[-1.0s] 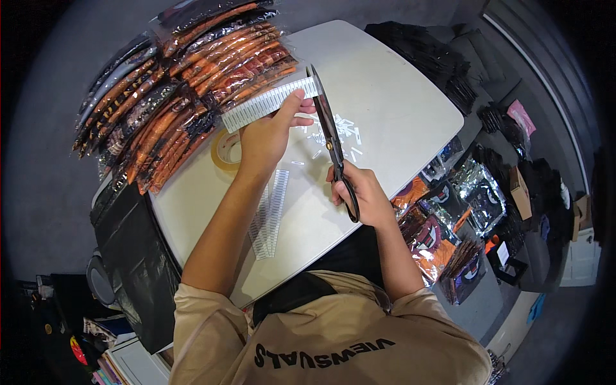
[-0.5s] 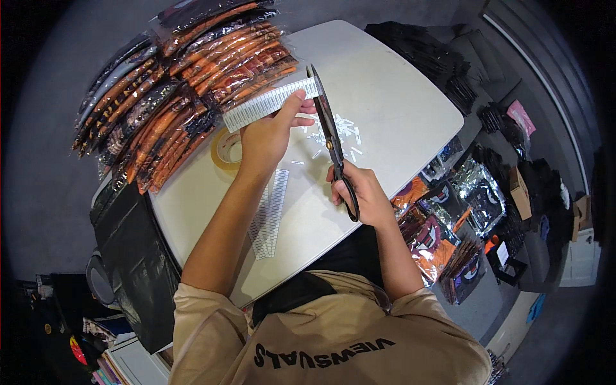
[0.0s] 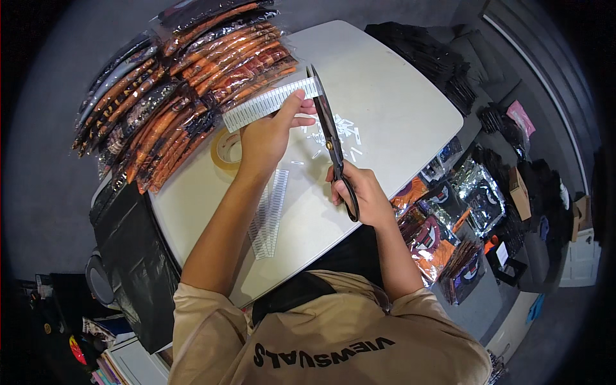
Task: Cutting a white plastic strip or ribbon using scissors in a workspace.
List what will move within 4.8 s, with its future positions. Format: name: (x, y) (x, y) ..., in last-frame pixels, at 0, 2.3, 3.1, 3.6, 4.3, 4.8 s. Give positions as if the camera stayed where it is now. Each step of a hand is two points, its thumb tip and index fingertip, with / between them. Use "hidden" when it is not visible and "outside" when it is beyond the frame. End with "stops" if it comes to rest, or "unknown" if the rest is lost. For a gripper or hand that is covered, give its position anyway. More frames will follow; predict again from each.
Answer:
large black scissors: (331, 144) (330, 143) (340, 135) (379, 124) (379, 125) (333, 144)
white printed label strip: (269, 101) hidden (270, 103) (314, 139) (311, 129) (263, 95)
right hand: (332, 180)/(333, 181) (331, 178)/(335, 184) (335, 172)/(337, 177) (356, 150)/(352, 153) (360, 151)/(353, 157) (333, 179)/(334, 179)

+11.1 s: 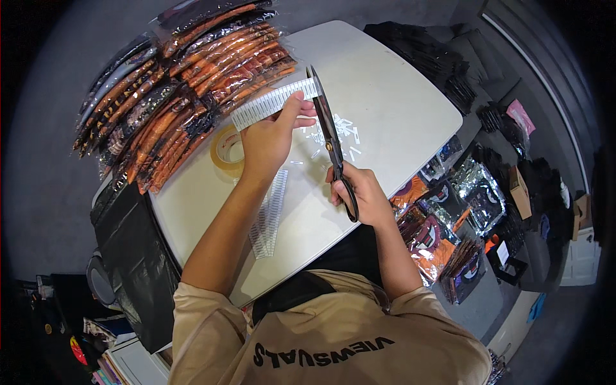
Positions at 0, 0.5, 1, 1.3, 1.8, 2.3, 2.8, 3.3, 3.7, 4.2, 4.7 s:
large black scissors: (331, 144) (331, 145) (331, 145) (331, 145) (331, 145) (331, 144) (341, 134) (373, 120) (377, 122) (342, 135) (333, 145)
white printed label strip: (273, 101) (273, 101) (273, 101) (273, 101) (272, 102) (273, 101) (272, 102) (316, 135) (325, 141) (277, 100) (277, 96)
left hand: (299, 94)/(304, 96) (298, 93)/(302, 97) (298, 94)/(302, 97) (299, 94)/(303, 96) (297, 94)/(303, 96) (297, 93)/(303, 97) (296, 95)/(301, 100) (335, 138)/(335, 137) (337, 143)/(337, 145) (295, 99)/(295, 100) (295, 93)/(298, 93)
right hand: (331, 180)/(334, 183) (331, 180)/(333, 184) (331, 181)/(334, 184) (331, 181)/(334, 184) (330, 180)/(334, 184) (331, 180)/(335, 184) (335, 169)/(337, 177) (350, 147)/(346, 150) (354, 147)/(350, 153) (338, 168)/(336, 172) (332, 180)/(329, 179)

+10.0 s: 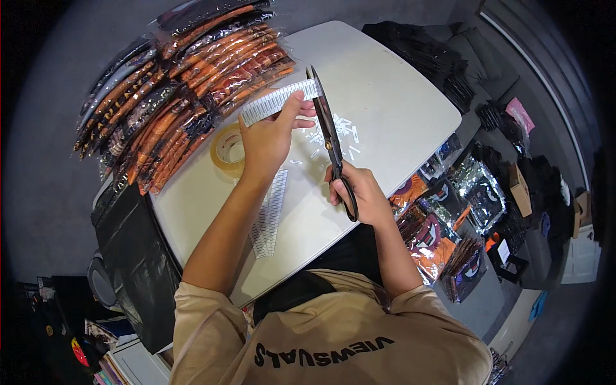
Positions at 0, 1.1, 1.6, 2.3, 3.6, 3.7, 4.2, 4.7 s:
large black scissors: (331, 144) hidden (331, 144) (330, 144) (389, 128) (387, 127) (345, 130) (330, 144)
white printed label strip: (278, 99) (277, 99) (277, 99) (277, 99) (329, 141) (328, 140) (280, 88) (282, 94)
left hand: (298, 94)/(302, 95) (299, 93)/(301, 94) (298, 94)/(302, 94) (298, 93)/(302, 95) (339, 144)/(339, 142) (337, 142)/(337, 141) (296, 88)/(298, 91) (296, 91)/(301, 93)

